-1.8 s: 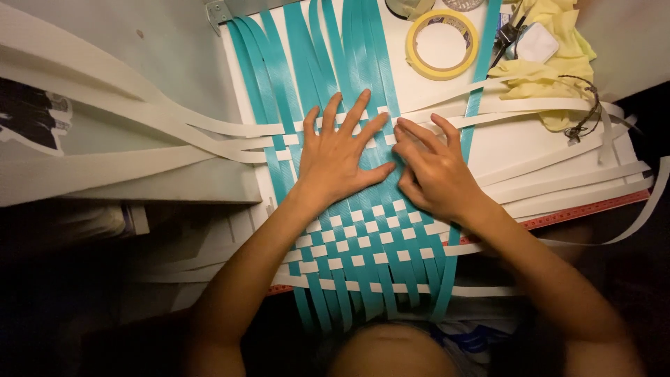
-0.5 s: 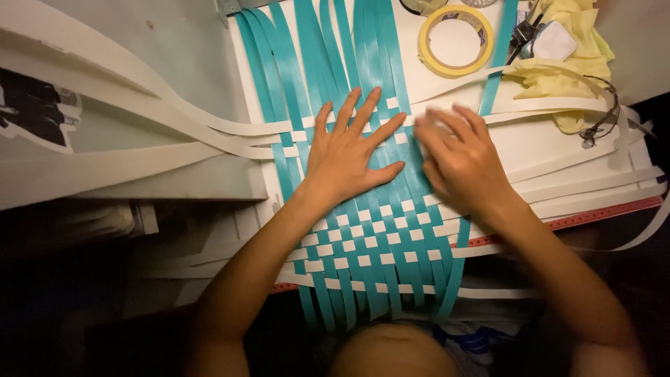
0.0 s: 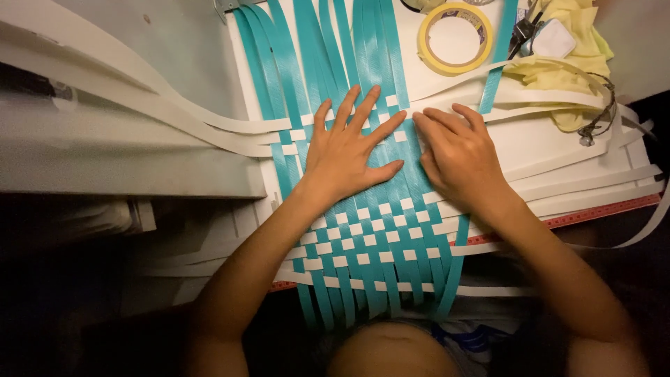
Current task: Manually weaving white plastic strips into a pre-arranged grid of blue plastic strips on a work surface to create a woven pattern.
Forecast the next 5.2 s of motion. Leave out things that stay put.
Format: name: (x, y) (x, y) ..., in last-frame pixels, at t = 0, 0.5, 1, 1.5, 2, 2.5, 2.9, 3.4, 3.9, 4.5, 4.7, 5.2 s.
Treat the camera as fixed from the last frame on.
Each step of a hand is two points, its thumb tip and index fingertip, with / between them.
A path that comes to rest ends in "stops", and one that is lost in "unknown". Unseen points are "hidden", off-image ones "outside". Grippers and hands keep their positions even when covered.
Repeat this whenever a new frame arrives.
white plastic strip: (361, 141) (360, 142) (356, 142) (355, 140) (355, 140) (355, 141) (355, 140) (353, 133) stops
left hand: (402, 161)/(405, 112) (403, 162)/(404, 113) (403, 164)/(380, 99) (399, 164)/(376, 90) (368, 156)/(341, 131) (352, 155)/(337, 122) (353, 156)/(339, 122) (355, 157)/(339, 121) (359, 160)/(355, 142) (362, 159)/(353, 135) (366, 162)/(344, 141) (363, 163)/(342, 130)
right hand: (427, 142)/(414, 115) (429, 142)/(414, 108) (409, 146)/(392, 114) (406, 140)/(378, 109) (408, 140)/(372, 112) (409, 138)/(373, 117) (396, 150)/(371, 139) (400, 146)/(372, 124) stops

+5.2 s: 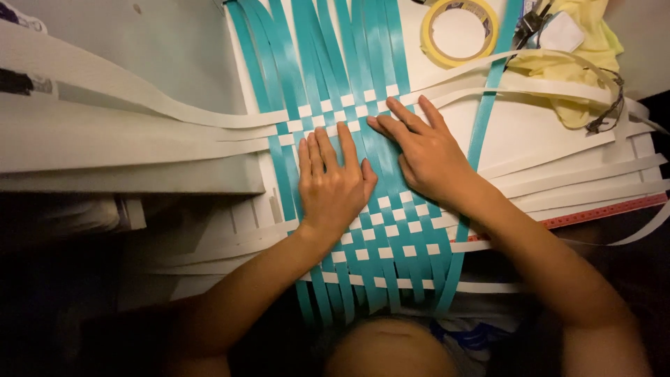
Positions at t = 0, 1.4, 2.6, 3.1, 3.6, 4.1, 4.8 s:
white plastic strip: (363, 207) (363, 207) (361, 179) (351, 164) stops
left hand: (364, 159)/(342, 125) (384, 159)/(365, 119) (363, 160)/(364, 124) (336, 156)/(352, 130) (278, 236)/(265, 229) (268, 235)/(254, 223) (137, 269)/(127, 244)
right hand: (405, 145)/(373, 117) (412, 227)/(397, 203) (395, 182)/(378, 166) (395, 154)/(368, 142) (396, 155)/(370, 149) (399, 153)/(370, 148) (396, 159)/(369, 146)

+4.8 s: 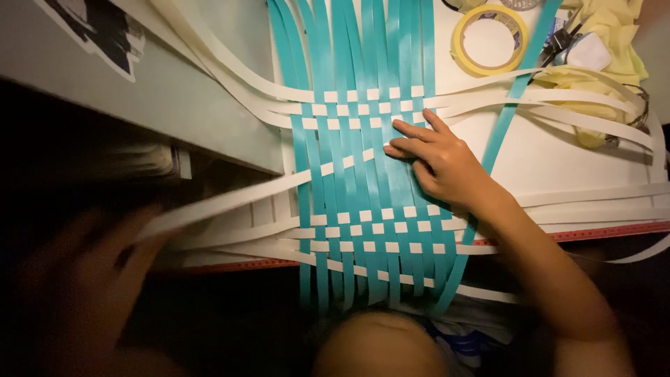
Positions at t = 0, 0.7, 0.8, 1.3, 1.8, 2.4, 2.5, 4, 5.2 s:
white plastic strip: (368, 155) (369, 155) (370, 155) (372, 155) (371, 155) (373, 149) (371, 148) (369, 143) (367, 136)
left hand: (164, 229)/(158, 203) (187, 277)/(211, 243) (211, 275)/(239, 243) (322, 248)/(336, 228) (289, 186)/(285, 178) (292, 140)/(293, 146) (289, 149)/(292, 153) (362, 179)/(352, 154) (355, 179)/(348, 142)

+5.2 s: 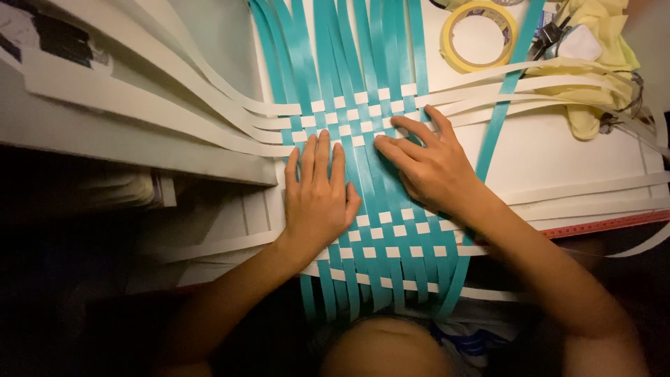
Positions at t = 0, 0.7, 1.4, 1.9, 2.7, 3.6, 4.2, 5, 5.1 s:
left hand: (349, 184)/(340, 147) (349, 184)/(349, 143) (353, 185)/(358, 144) (355, 183)/(356, 141) (356, 183)/(355, 140) (355, 181)/(358, 141) stops
right hand: (399, 156)/(372, 140) (407, 151)/(389, 140) (406, 147)/(387, 134) (407, 149)/(388, 134) (410, 150)/(384, 126) (394, 153)/(368, 127) (383, 141)/(358, 110) (403, 246)/(377, 226) (403, 245)/(380, 225)

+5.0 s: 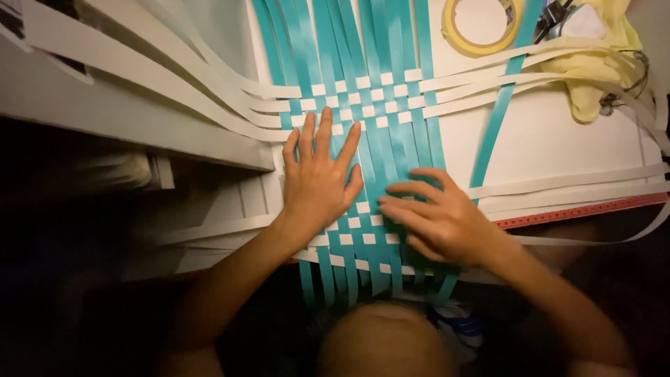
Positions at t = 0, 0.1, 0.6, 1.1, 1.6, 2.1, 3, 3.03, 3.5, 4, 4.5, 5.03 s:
white plastic strip: (363, 207) (364, 206) (357, 170) (355, 171) (358, 171) (359, 172) (362, 172) (362, 174) (361, 173) (355, 167) stops
left hand: (355, 165)/(359, 125) (356, 164)/(360, 126) (363, 166)/(358, 126) (273, 204)/(286, 196) (289, 212)/(301, 204) (319, 201)/(331, 209) (283, 258)/(318, 209) (271, 212)/(303, 181) (212, 75)/(210, 59) (241, 132)/(258, 111) (258, 193)/(252, 162) (265, 152)/(272, 130)
right hand: (403, 231)/(377, 211) (403, 230)/(380, 210) (389, 184)/(373, 155) (397, 180)/(375, 150) (398, 180)/(375, 151) (397, 180)/(375, 151) (398, 183)/(379, 154) (398, 183)/(379, 154) (397, 186)/(381, 164) (390, 201)/(370, 167) (392, 193)/(366, 172) (392, 194)/(363, 170)

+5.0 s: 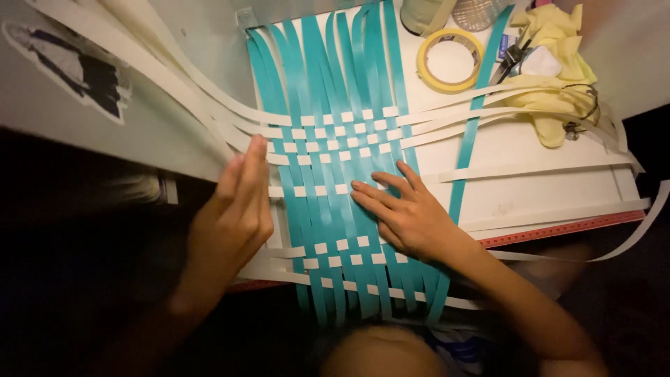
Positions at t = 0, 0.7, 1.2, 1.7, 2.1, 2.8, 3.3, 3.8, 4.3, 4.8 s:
white plastic strip: (341, 188) (341, 185) (336, 173) (333, 167) stops
left hand: (260, 177)/(267, 159) (332, 221)/(333, 188) (334, 226)/(337, 193) (327, 223)/(318, 182) (329, 225)/(319, 182) (334, 226)/(321, 181) (327, 222)/(324, 188) (330, 226)/(324, 187) (329, 225)/(324, 185) (330, 225)/(333, 181)
right hand: (378, 215)/(350, 194) (377, 214)/(355, 194) (365, 195)/(350, 171) (369, 199)/(345, 165) (371, 199)/(351, 178) (367, 190)/(354, 165) (370, 191)/(354, 163) (369, 193)/(350, 161) (369, 193)/(352, 160) (367, 193)/(343, 161)

